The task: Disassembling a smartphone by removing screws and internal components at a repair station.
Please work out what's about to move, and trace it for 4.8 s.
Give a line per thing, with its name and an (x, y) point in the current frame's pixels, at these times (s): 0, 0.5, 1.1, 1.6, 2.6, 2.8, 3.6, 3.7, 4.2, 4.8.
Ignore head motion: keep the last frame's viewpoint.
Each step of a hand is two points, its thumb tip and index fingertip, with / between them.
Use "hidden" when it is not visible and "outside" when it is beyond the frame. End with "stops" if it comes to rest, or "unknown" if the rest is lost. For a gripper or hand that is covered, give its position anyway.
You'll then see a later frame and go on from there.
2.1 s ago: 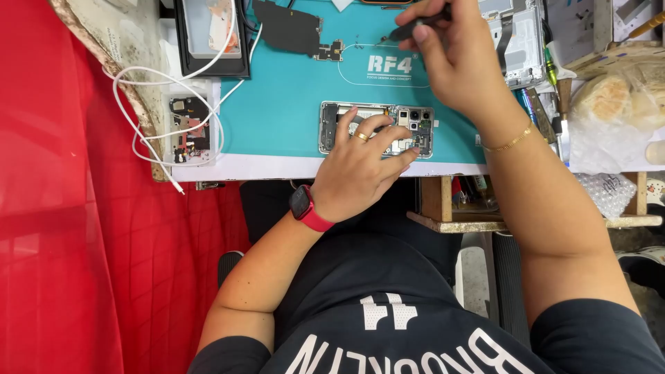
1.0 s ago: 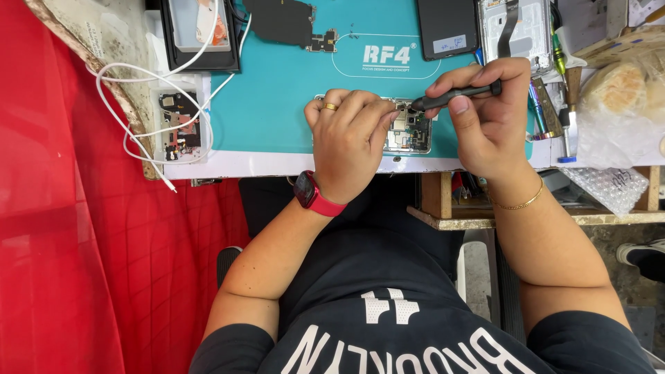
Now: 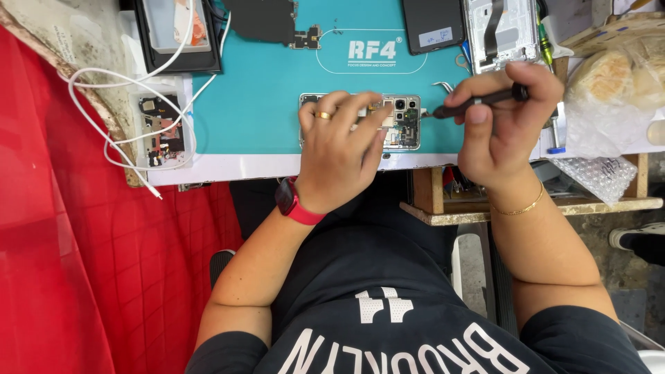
dark grey precision screwdriver: (476, 103) (455, 125) (451, 130) (452, 130) (449, 133) (477, 79) (388, 0) (382, 2) (430, 80) (432, 83)
left hand: (378, 128)/(391, 110) (390, 152)/(405, 144) (390, 152)/(406, 144) (390, 154)/(406, 144) (389, 154)/(405, 144) (386, 149)/(404, 139) (351, 117)/(356, 108) (352, 117)/(355, 109) (376, 117)/(374, 109) (373, 118)/(375, 118)
right hand: (481, 107)/(507, 71) (453, 133)/(462, 101) (450, 135)/(455, 102) (440, 137)/(450, 101) (429, 139)/(444, 120) (466, 84)/(494, 68) outside outside (441, 71)/(448, 53) (440, 77)/(448, 62)

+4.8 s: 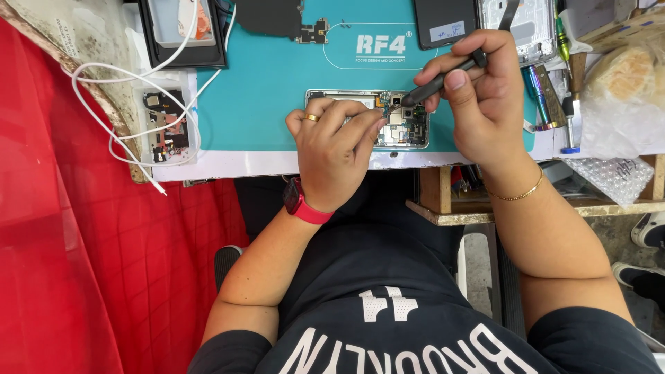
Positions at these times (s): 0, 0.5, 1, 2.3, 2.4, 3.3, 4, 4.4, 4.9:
dark grey precision screwdriver: (442, 81) (436, 85) (468, 98) (467, 87) (465, 87) (492, 75) (526, 73) (524, 74) (482, 102)
left hand: (380, 116)/(382, 116) (379, 115)/(377, 119) (353, 122)/(364, 93) (351, 124)/(362, 93) (352, 124)/(363, 91) (363, 125)/(393, 93) (349, 129)/(382, 104) (358, 122)/(387, 106) (359, 126)/(388, 107)
right hand: (450, 75)/(458, 58) (448, 81)/(457, 63) (474, 98)/(480, 65) (459, 97)/(466, 53) (463, 96)/(455, 57) (477, 77)/(515, 30) (510, 72)/(557, 27) (506, 72)/(555, 27) (479, 114)/(485, 77)

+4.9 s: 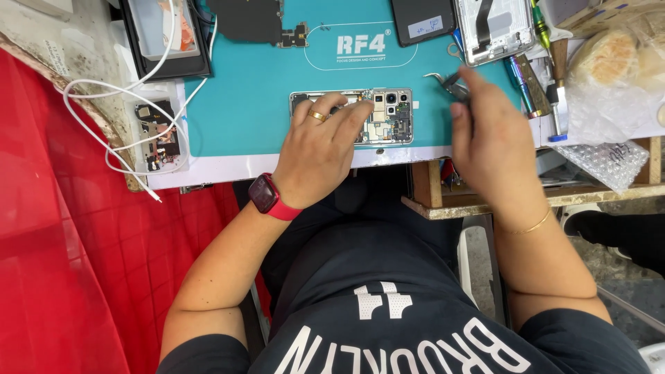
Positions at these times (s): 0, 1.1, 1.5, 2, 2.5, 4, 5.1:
opened smartphone with exposed circuit board: (351, 117) (356, 130) (358, 132) (359, 133) (360, 133) (369, 190) (373, 190)
dark grey precision screwdriver: (461, 96) (443, 102) stops
left hand: (343, 125)/(369, 106) (354, 151)/(344, 107) (358, 143)/(346, 111) (361, 137)/(348, 110) (361, 139)/(348, 112) (322, 188)/(417, 185) (322, 191)/(421, 182)
right hand: (460, 107)/(463, 71) (368, 131)/(435, 65) (367, 129)/(432, 66) (371, 128)/(417, 71) (369, 130)/(415, 71) (424, 155)/(419, 160) (428, 155)/(426, 161)

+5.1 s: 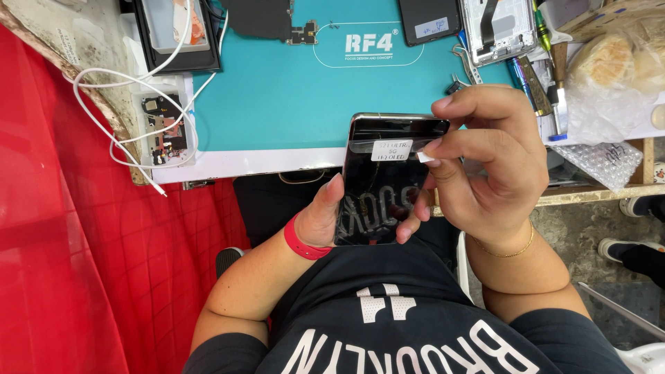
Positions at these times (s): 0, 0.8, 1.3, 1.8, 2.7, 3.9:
opened smartphone with exposed circuit board: (384, 179) (387, 184) (386, 184) (389, 185) (388, 186) (373, 134)
left hand: (334, 179)/(430, 172) (340, 186)/(433, 178) (341, 189)/(433, 176) (343, 190)/(432, 164) (341, 189)/(431, 160) (395, 159)/(355, 101)
right hand: (440, 143)/(438, 149) (448, 145)/(441, 159) (449, 140)/(440, 159) (454, 142)/(443, 160) (453, 145)/(440, 161) (443, 146)/(439, 138)

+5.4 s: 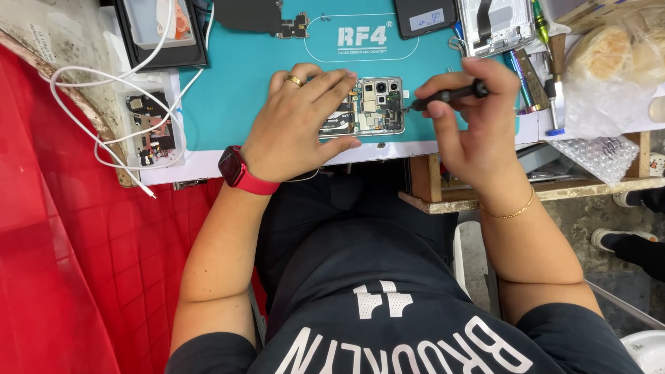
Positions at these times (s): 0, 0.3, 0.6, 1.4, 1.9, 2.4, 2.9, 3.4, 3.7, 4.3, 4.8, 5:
opened smartphone with exposed circuit board: (345, 107) (344, 107) (344, 106) (345, 108) (344, 80) (368, 143) (374, 153) (377, 145) (357, 95) (342, 104) stops
dark grey precision screwdriver: (447, 97) (433, 95) (417, 96) (419, 91) (523, 20) (525, 22) (527, 22) (529, 23) (518, 27) (440, 118) (455, 103) (430, 123)
left hand: (359, 144)/(354, 78) (359, 143)/(354, 77) (360, 142)/(354, 77) (357, 145)/(361, 78) (358, 117)/(347, 42) (316, 145)/(408, 126) (321, 154)/(413, 129) (325, 160)/(404, 114) (367, 133)/(358, 53) (358, 138)/(360, 64) stops
right hand: (437, 104)/(463, 70) (425, 103)/(441, 73) (395, 104)/(421, 91) (403, 103)/(419, 76) (499, 22)/outside (504, 24)/outside (502, 24)/outside (507, 26)/outside (502, 29)/outside (423, 116)/(419, 116) (444, 105)/(445, 109) (416, 129)/(419, 130)

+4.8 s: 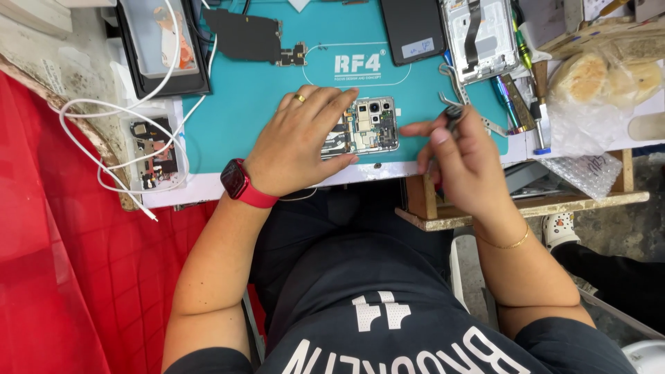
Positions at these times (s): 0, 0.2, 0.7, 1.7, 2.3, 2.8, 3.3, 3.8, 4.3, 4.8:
dark grey precision screwdriver: (447, 130) (424, 148) (440, 130) (417, 164) (441, 92) (427, 98) (421, 91) (418, 97) (418, 89) (417, 96)
left hand: (356, 161)/(355, 92) (356, 161)/(354, 91) (358, 168)/(354, 93) (308, 107)/(326, 81) (331, 119)/(334, 100) (329, 115)/(333, 99) (327, 113)/(332, 99) (327, 112)/(331, 100) (322, 106)/(333, 103) (337, 114)/(346, 121)
right hand: (436, 129)/(438, 133) (411, 152)/(414, 153) (421, 129)/(414, 126) (418, 158)/(404, 162) (438, 92)/(456, 72) (419, 98)/(426, 83) (418, 91)/(427, 80) (407, 102)/(419, 88) (404, 96)/(417, 76) (424, 111)/(425, 84)

